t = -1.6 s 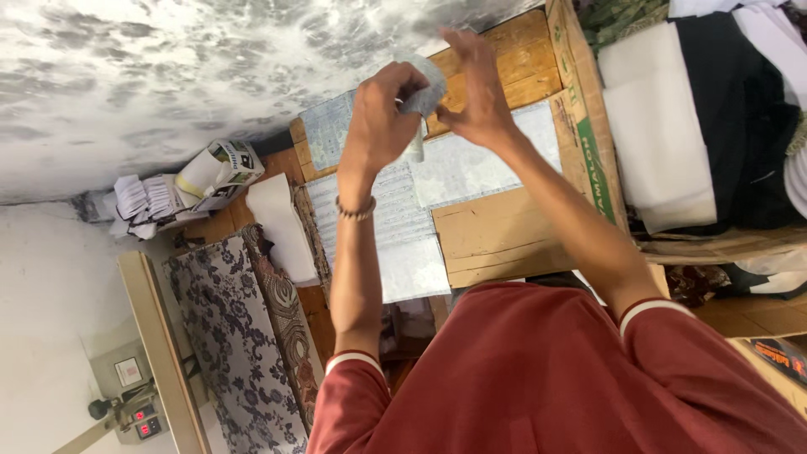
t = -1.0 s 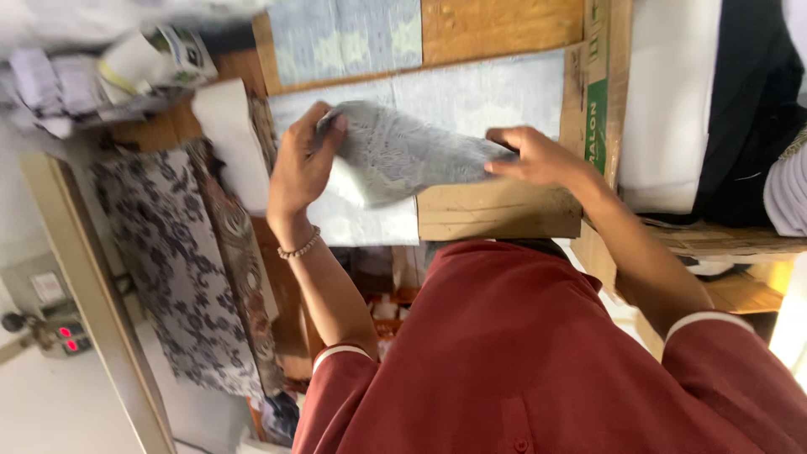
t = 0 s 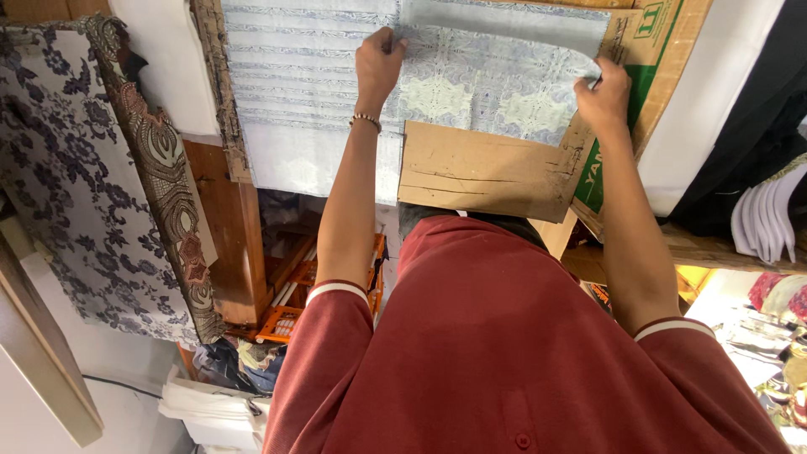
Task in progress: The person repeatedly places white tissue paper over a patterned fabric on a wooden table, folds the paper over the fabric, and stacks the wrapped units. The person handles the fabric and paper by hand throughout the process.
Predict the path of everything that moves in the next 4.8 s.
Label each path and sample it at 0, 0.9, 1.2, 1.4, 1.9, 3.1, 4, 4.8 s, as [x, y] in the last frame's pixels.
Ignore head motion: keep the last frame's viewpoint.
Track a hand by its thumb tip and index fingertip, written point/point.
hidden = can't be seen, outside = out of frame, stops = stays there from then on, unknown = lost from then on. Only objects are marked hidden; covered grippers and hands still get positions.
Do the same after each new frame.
blue patterned fabric piece: [494, 86] [504, 61] [508, 56] [496, 58] [516, 60] [516, 60] [516, 60] hidden
white tissue sheet: [170, 66] [170, 66] [170, 66] [170, 66] [170, 66] [127, 58] [385, 115] [522, 75]
left hand: [403, 41]/[389, 51] [405, 25]/[398, 23] [405, 26]/[396, 25] [382, 28]/[368, 30] [164, 69]/[148, 68] [145, 97]/[141, 99] [327, 68]/[323, 11] [432, 90]/[431, 73]
right hand: [581, 80]/[586, 66] [594, 53]/[606, 35] [591, 54]/[607, 29] [583, 60]/[606, 15] [498, 98]/[503, 61] [172, 98]/[187, 87] [417, 179]/[412, 152] [600, 75]/[605, 60]

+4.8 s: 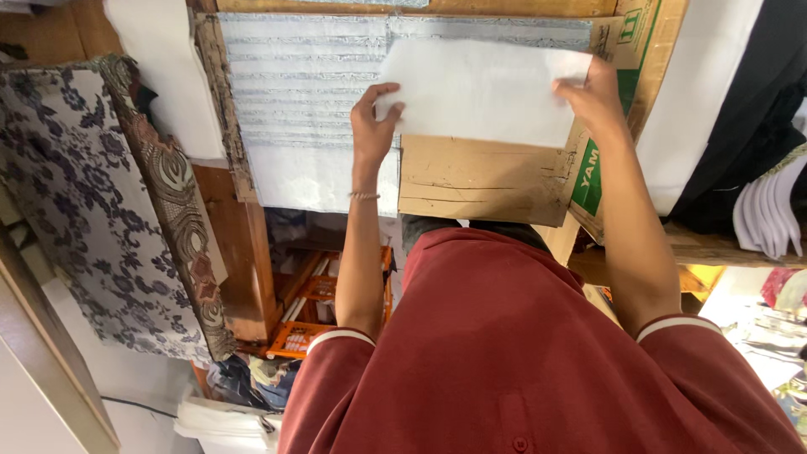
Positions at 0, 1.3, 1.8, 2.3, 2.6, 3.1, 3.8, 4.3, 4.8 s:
white tissue sheet: [485, 91] [498, 75] [534, 77] stops
blue patterned fabric piece: outside outside outside outside outside outside outside [482, 94] [448, 167]
left hand: [400, 108]/[397, 93] [385, 90]/[375, 86] [379, 96]/[359, 92] [308, 121]/[294, 121] [239, 118]/[231, 119] [211, 75]/[210, 80] outside [454, 124]/[468, 104] [377, 164]/[389, 159]
right hand: [556, 86]/[559, 72] [564, 71]/[587, 37] [546, 68]/[562, 27] outside outside outside [386, 8]/outside [577, 71]/[524, 50] [512, 162]/[523, 134]

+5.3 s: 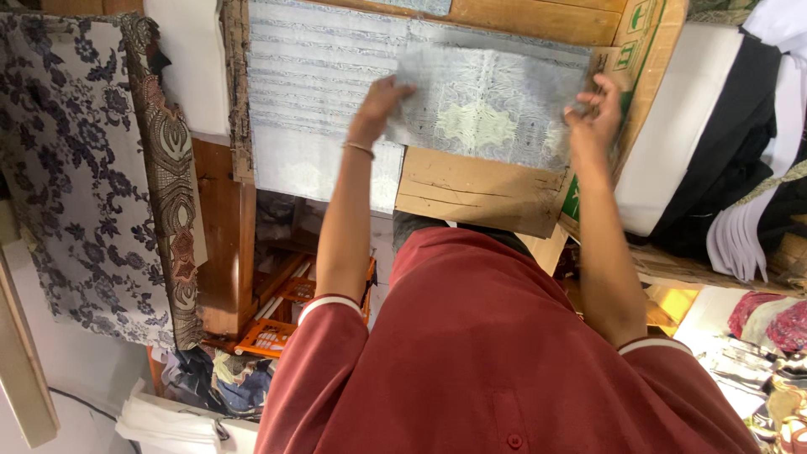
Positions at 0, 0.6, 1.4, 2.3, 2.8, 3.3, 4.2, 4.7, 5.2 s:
white tissue sheet: [192, 66] [192, 66] [192, 66] [192, 66] [192, 66] [192, 66] [226, 89] [405, 130] [568, 98]
left hand: [413, 86]/[405, 82] [413, 105]/[402, 102] [412, 110]/[404, 99] [406, 112]/[397, 103] [296, 96]/[282, 94] [227, 74]/[229, 80] [211, 110]/[217, 117] [347, 99]/[366, 93] [501, 118]/[496, 130]
right hand: [565, 114]/[594, 81] [545, 131]/[585, 105] [561, 126]/[578, 102] [570, 126]/[586, 108] [564, 126]/[582, 102] [475, 132]/[487, 103] [213, 116]/[221, 99] [434, 136]/[443, 125] [583, 135]/[586, 116]

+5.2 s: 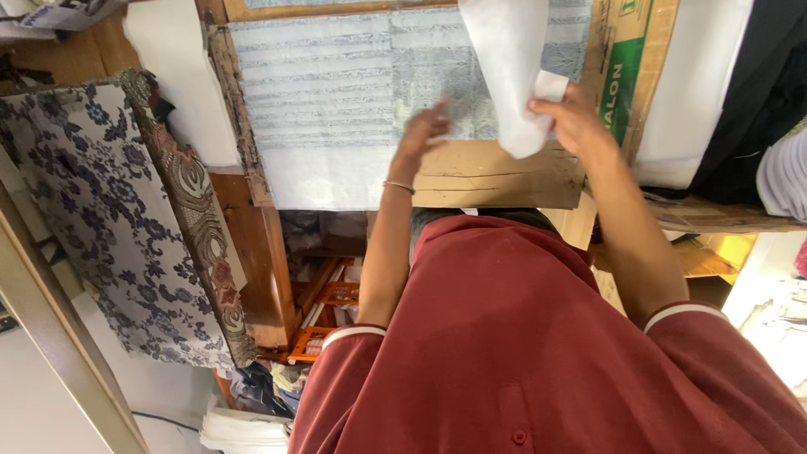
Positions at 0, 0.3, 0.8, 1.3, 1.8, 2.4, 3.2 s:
white tissue sheet: [511, 69] [504, 100] [492, 95] [486, 94] [481, 92] [465, 94] [402, 86]
left hand: [445, 104]/[448, 116] [466, 60]/[492, 54] [412, 107]/[396, 94] [408, 119]/[403, 113] [405, 119]/[395, 112] [401, 122]/[387, 116] [287, 142]/[279, 141]
right hand: [529, 106]/[531, 85] [523, 129]/[519, 101] [556, 89]/[562, 70] [567, 77]/[579, 58] [576, 73]/[602, 36] [580, 72]/[600, 33] [297, 15]/outside

